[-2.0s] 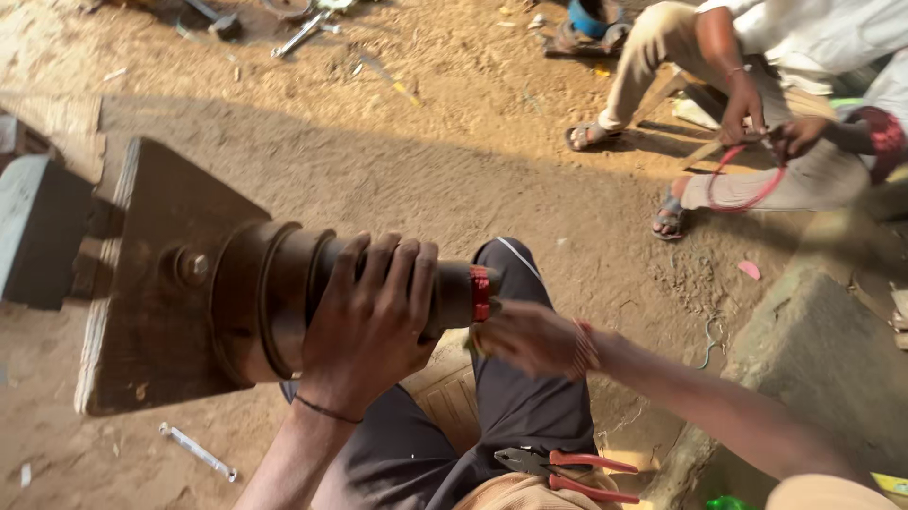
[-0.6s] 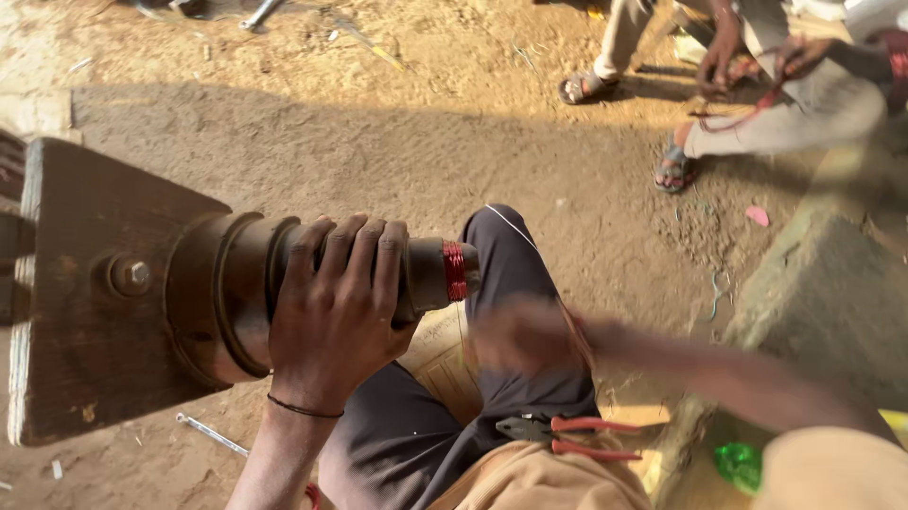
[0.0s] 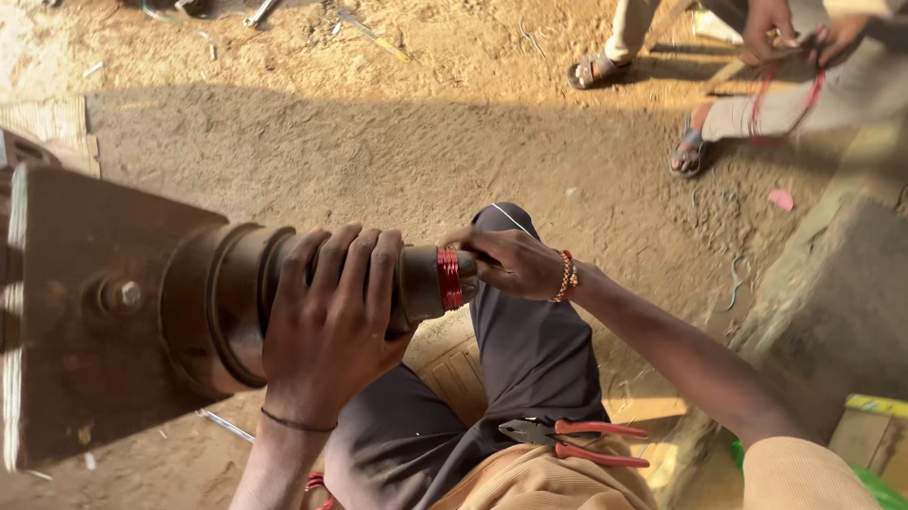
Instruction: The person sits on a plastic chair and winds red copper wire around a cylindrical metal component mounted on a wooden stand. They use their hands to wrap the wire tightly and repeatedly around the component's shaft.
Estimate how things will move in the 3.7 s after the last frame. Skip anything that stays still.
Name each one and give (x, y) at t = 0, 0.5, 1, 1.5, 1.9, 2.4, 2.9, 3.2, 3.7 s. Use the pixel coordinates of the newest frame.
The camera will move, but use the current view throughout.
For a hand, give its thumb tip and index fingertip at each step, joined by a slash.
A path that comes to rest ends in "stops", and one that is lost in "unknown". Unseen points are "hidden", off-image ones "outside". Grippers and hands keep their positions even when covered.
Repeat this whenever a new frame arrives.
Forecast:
red copper wire: (450, 279) (450, 278) (468, 272) (465, 269) (464, 269) (461, 269) stops
small folded yellow cloth: (467, 372) (461, 388) (468, 227) (460, 199) (457, 204) (466, 297) (477, 401) (477, 397) (477, 391)
left hand: (401, 301)/(387, 233) (403, 293)/(389, 234) (409, 294)/(398, 230) (410, 292)/(398, 228) (405, 293)/(395, 228) (405, 290)/(394, 226) (411, 288)/(396, 227) (422, 290)/(401, 225) (407, 289)/(396, 227)
right hand: (474, 265)/(459, 247) (496, 349)/(504, 340) (490, 250)/(499, 240) (476, 236)/(482, 225) (472, 253)/(477, 241) (470, 302)/(473, 290) (486, 348)/(486, 332) (474, 310)/(474, 295) (486, 339)/(483, 323)

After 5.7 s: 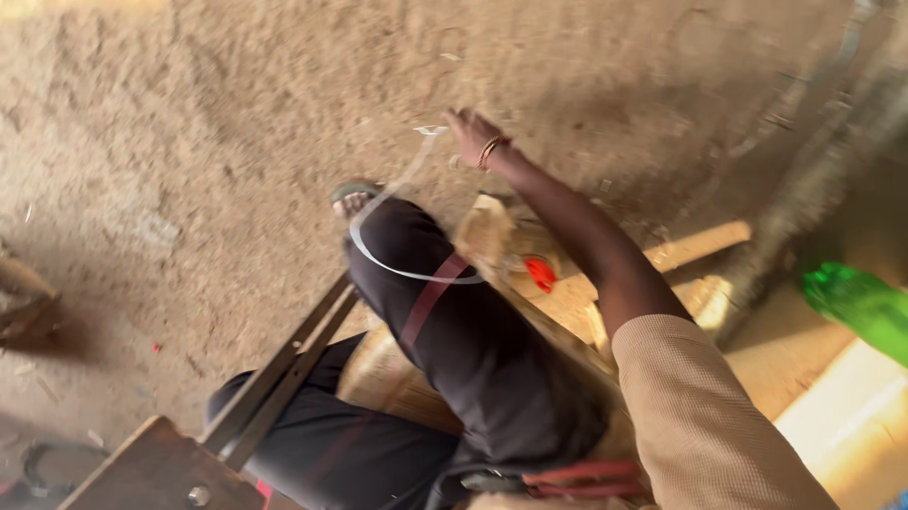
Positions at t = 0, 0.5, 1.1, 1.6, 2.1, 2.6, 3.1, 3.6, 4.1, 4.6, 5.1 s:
red copper wire: hidden hidden outside outside outside outside (205, 496) (249, 412) (264, 378) outside outside
right hand: (462, 125)/(443, 97) (437, 76)/(453, 60) (536, 73)/(541, 66) (309, 482)/(297, 477) (250, 474)/(245, 448) (267, 464)/(258, 450) (272, 390)/(263, 376) (271, 335)/(269, 322) (386, 233)/(374, 232) (495, 172)/(499, 155) (459, 228)/(467, 189)

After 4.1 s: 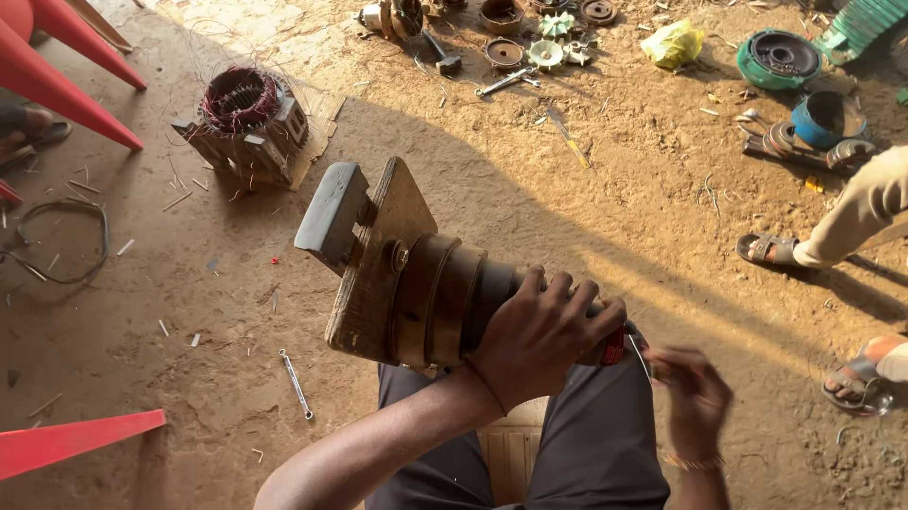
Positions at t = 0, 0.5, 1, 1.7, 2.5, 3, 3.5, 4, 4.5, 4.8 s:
red copper wire: (613, 344) (608, 326) (588, 330) (598, 369) (581, 391) (577, 394) (556, 389) (548, 378) (542, 363) (555, 359)
small folded yellow cloth: hidden hidden hidden hidden (677, 394) (665, 377) (607, 377) hidden hidden hidden
left hand: (582, 338)/(616, 298) (576, 318)/(601, 290) (542, 331)/(589, 291) (550, 364)/(608, 323) (537, 402)/(599, 347) (535, 398)/(606, 343) (517, 390)/(576, 346) (510, 382)/(562, 337) (525, 380)/(556, 315) (524, 372)/(542, 301)
right hand: (668, 362)/(665, 356) (660, 412)/(658, 410) (645, 408)/(647, 401) (770, 449)/(764, 431) (677, 408)/(679, 382) (668, 379)/(674, 360) (604, 388)/(590, 364) (595, 388)/(569, 363) (577, 386)/(559, 377) (581, 396)/(562, 375)

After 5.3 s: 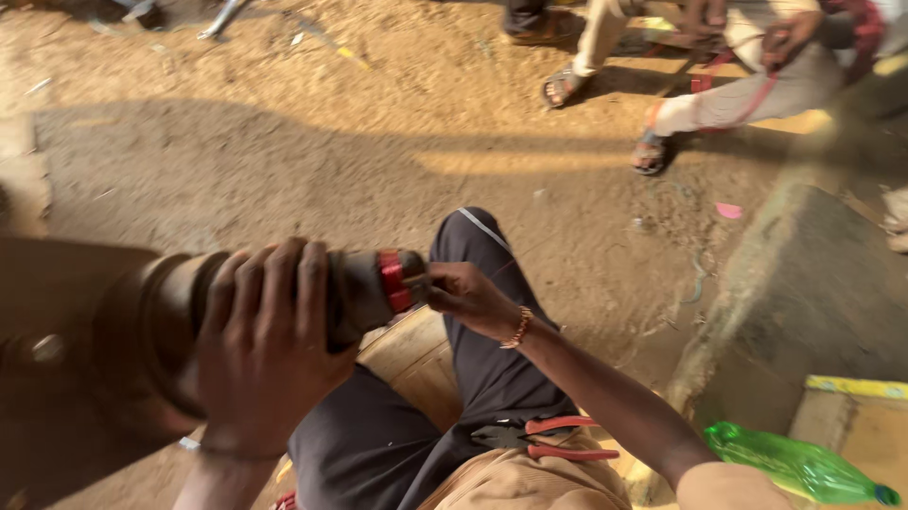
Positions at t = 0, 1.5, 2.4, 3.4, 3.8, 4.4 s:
red copper wire: (394, 280) hidden (424, 269) (417, 279) (417, 274) (409, 271)
small folded yellow cloth: hidden hidden (414, 363) hidden hidden (416, 330)
left hand: (341, 307)/(311, 246) (334, 291)/(310, 233) (329, 319)/(300, 244) (327, 307)/(317, 260) (330, 310)/(313, 262) (337, 309)/(321, 264)
right hand: (429, 300)/(410, 301) (388, 302)/(408, 304) (439, 369)/(425, 359) (409, 295)/(386, 295) (399, 291)/(376, 291) (440, 289)/(413, 290)

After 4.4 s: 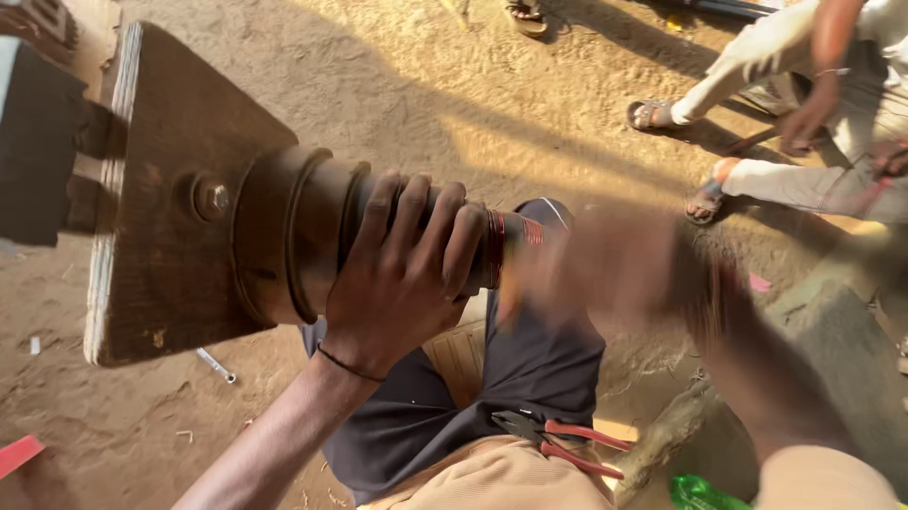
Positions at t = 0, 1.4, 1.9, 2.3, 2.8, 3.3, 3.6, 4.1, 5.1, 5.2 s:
red copper wire: (519, 238) (501, 243) (505, 243) (499, 239) (493, 241) (486, 240) (492, 238) (492, 232) stops
small folded yellow cloth: (508, 297) (469, 336) (475, 347) (469, 364) (499, 316) (493, 268) (468, 349) (456, 409) (484, 347) (485, 287)
left hand: (456, 252)/(465, 202) (459, 245)/(448, 198) (456, 246)/(453, 195) (441, 248)/(449, 194) (440, 245)/(451, 194) (450, 245)/(459, 193) (441, 248)/(449, 189) (442, 242)/(446, 191) (459, 230)/(455, 186) (455, 240)/(458, 193)
right hand: (543, 265)/(519, 258) (482, 311)/(461, 306) (510, 328)/(486, 327) (499, 331)/(476, 328) (524, 285)/(503, 278) (525, 254)/(506, 245) (496, 315)/(477, 309) (495, 370)/(476, 369) (498, 320)/(505, 314) (516, 276)/(520, 263)

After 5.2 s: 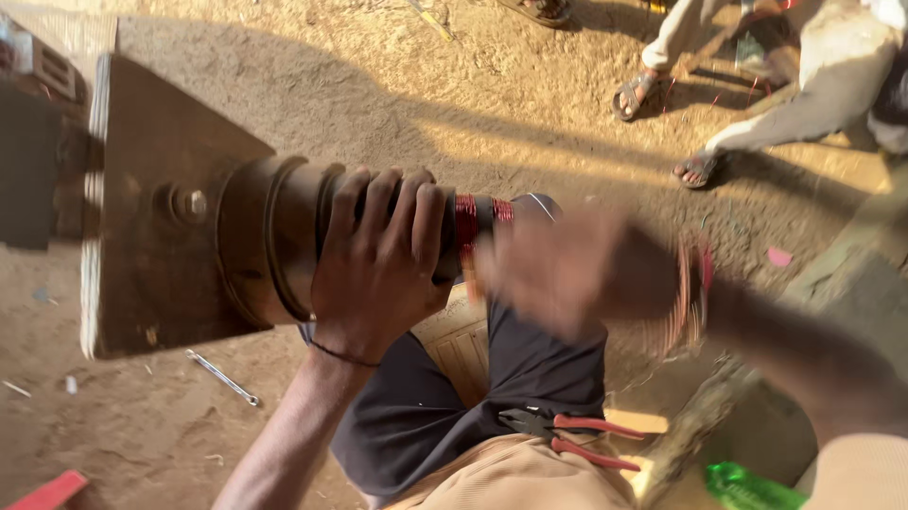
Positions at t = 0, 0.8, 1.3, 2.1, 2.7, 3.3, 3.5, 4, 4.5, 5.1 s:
red copper wire: (475, 222) (489, 226) (470, 249) (467, 240) (463, 243) (469, 245) (472, 244) (471, 243) (470, 240) (449, 260)
small folded yellow cloth: (472, 280) hidden hidden hidden (462, 251) (466, 337) (479, 215) (468, 185) (451, 357) (425, 207)
left hand: (434, 237)/(430, 192) (448, 226)/(438, 186) (426, 248)/(425, 211) (408, 248)/(406, 194) (411, 251)/(408, 200) (421, 247)/(415, 205) (425, 242)/(423, 199) (420, 247)/(420, 198) (411, 245)/(405, 197) (423, 271)/(410, 222)
right hand: (501, 267)/(504, 254) (476, 209)/(470, 180) (473, 253)/(468, 246) (474, 246)/(460, 238) (489, 221)/(492, 208) (489, 330)/(476, 323) (507, 232)/(494, 222) (474, 201)/(464, 195) (476, 346)/(465, 340) (473, 224)/(463, 216)

